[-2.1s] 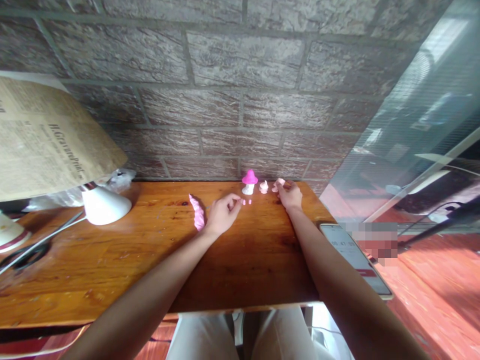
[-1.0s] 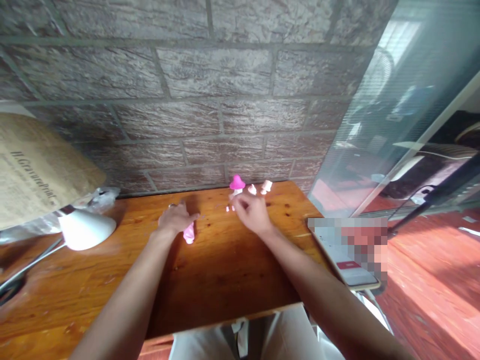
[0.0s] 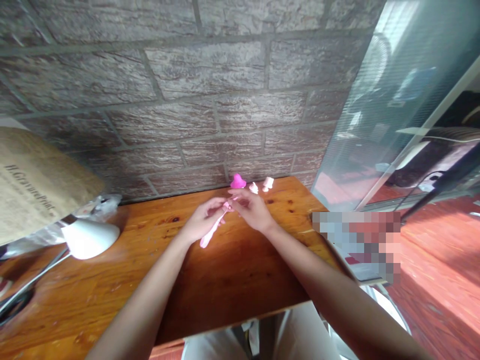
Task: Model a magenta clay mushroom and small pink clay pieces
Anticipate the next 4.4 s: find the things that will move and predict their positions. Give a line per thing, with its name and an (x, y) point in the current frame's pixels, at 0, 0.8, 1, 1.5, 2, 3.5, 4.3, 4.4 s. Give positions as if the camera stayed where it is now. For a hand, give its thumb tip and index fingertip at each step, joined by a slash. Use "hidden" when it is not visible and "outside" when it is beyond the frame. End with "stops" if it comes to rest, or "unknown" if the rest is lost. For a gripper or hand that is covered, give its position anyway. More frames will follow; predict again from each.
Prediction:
long pink clay strip: (215, 224) (220, 212) (221, 215) (182, 220) (186, 225) stops
small pink clay piece: hidden hidden hidden (254, 185) (238, 205) (234, 208) (234, 204) (235, 204)
left hand: (231, 208)/(231, 205) (228, 209)/(233, 205) (229, 205)/(233, 198) (200, 204)/(201, 204) (234, 211)/(230, 194) (238, 214)/(236, 204) stops
right hand: (229, 201)/(225, 194) (232, 208)/(224, 208) (232, 205)/(227, 210) (255, 180)/(252, 186) (233, 199)/(233, 202) (234, 210)/(230, 206) (233, 205)/(231, 205) (232, 205)/(230, 207)

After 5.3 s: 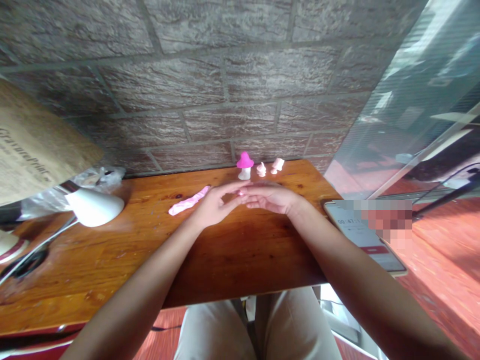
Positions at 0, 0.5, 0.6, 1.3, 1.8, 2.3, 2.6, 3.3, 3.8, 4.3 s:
left hand: (247, 199)/(250, 183) (248, 198)/(250, 189) (248, 197)/(248, 186) (247, 197)/(248, 192) (241, 192)/(250, 184) (244, 197)/(247, 192) (247, 199)/(250, 189) (248, 201)/(245, 199) (249, 203)/(247, 191) (250, 200)/(251, 189)
right hand: (238, 193)/(238, 192) (239, 194)/(236, 191) (240, 194)/(236, 191) (239, 194)/(234, 187) (243, 191)/(237, 181) (241, 196)/(235, 184) (240, 196)/(235, 185) (239, 201)/(230, 189) stops

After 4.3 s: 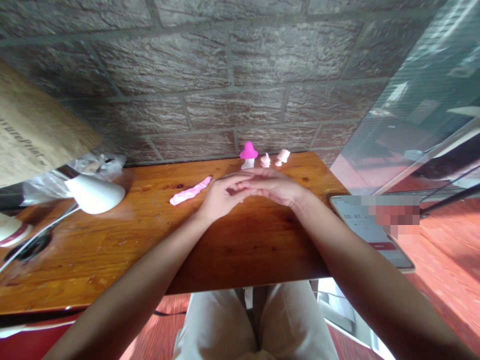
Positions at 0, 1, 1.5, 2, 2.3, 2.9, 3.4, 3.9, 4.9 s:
small pink clay piece: (240, 186) (246, 180) (247, 184) (243, 176) (229, 167) (232, 171) (240, 177) (232, 174) (238, 176)
left hand: (254, 192)/(254, 181) (253, 190)/(253, 176) (254, 190)/(253, 183) (252, 184)/(249, 180) (240, 170)/(235, 171) (243, 173)/(239, 175) (246, 177)/(247, 174) (239, 170)/(241, 168) (243, 174)/(243, 171)
right hand: (243, 187)/(235, 177) (246, 183)/(240, 173) (246, 184)/(237, 172) (245, 176)/(240, 173) (255, 161)/(251, 161) (264, 154)/(263, 156) (259, 160)/(257, 161) (255, 163)/(256, 166) (249, 168)/(248, 169)

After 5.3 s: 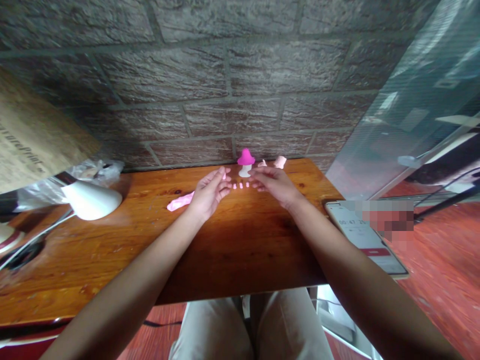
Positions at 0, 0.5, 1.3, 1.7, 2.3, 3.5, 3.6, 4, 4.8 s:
small pink clay piece: (223, 175) (237, 185) (241, 185) stops
left hand: (227, 168)/(228, 171) (237, 177)/(235, 184) (243, 183)/(244, 187) (244, 184)/(245, 184) (245, 185)/(246, 187) (246, 185)/(247, 189) (245, 185)/(247, 189) (245, 184)/(247, 187) (243, 184)/(245, 185)
right hand: (248, 174)/(248, 175) (238, 198)/(233, 176) (235, 195)/(232, 182) (236, 194)/(234, 183) (236, 195)/(233, 189) (238, 193)/(234, 183) stops

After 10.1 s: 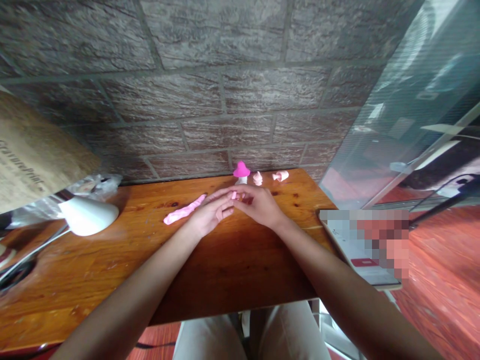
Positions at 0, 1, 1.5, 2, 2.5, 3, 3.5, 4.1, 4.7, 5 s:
small pink clay piece: (234, 195) (240, 188) (252, 192) (249, 195) (250, 196) (250, 194) (244, 193) (241, 194) (242, 198) (240, 199)
left hand: (235, 197)/(235, 191) (234, 195)/(237, 192) (254, 225)/(252, 224) (252, 224)/(252, 226) (251, 224)/(252, 225) (251, 223)/(252, 225) (236, 198)/(235, 199) (241, 200)/(238, 191) (244, 205)/(243, 196) (243, 205)/(242, 197)
right hand: (232, 202)/(226, 193) (242, 190)/(239, 188) (253, 192)/(249, 191) (250, 199)/(245, 198) (250, 198)/(245, 197) (250, 196)/(246, 197) (245, 197)/(241, 197) (240, 195)/(239, 192) (238, 192)/(238, 196) (236, 194)/(236, 198)

